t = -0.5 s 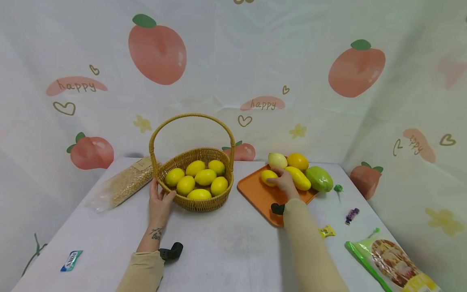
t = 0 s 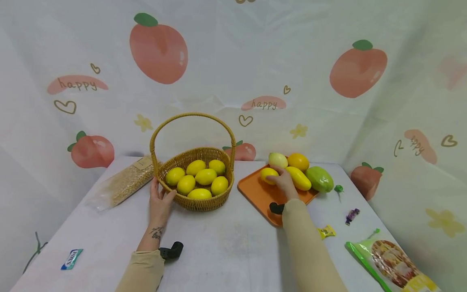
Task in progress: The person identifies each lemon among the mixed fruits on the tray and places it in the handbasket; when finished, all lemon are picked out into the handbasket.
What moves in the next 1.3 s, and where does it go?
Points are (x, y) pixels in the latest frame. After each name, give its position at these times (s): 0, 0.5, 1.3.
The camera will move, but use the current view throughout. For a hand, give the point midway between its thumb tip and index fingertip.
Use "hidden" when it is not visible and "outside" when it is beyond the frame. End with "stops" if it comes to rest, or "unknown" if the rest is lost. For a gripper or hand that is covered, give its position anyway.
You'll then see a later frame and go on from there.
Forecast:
yellow lemon: (269, 176) (265, 167) (231, 178)
right hand: (266, 172) (263, 164) (227, 175)

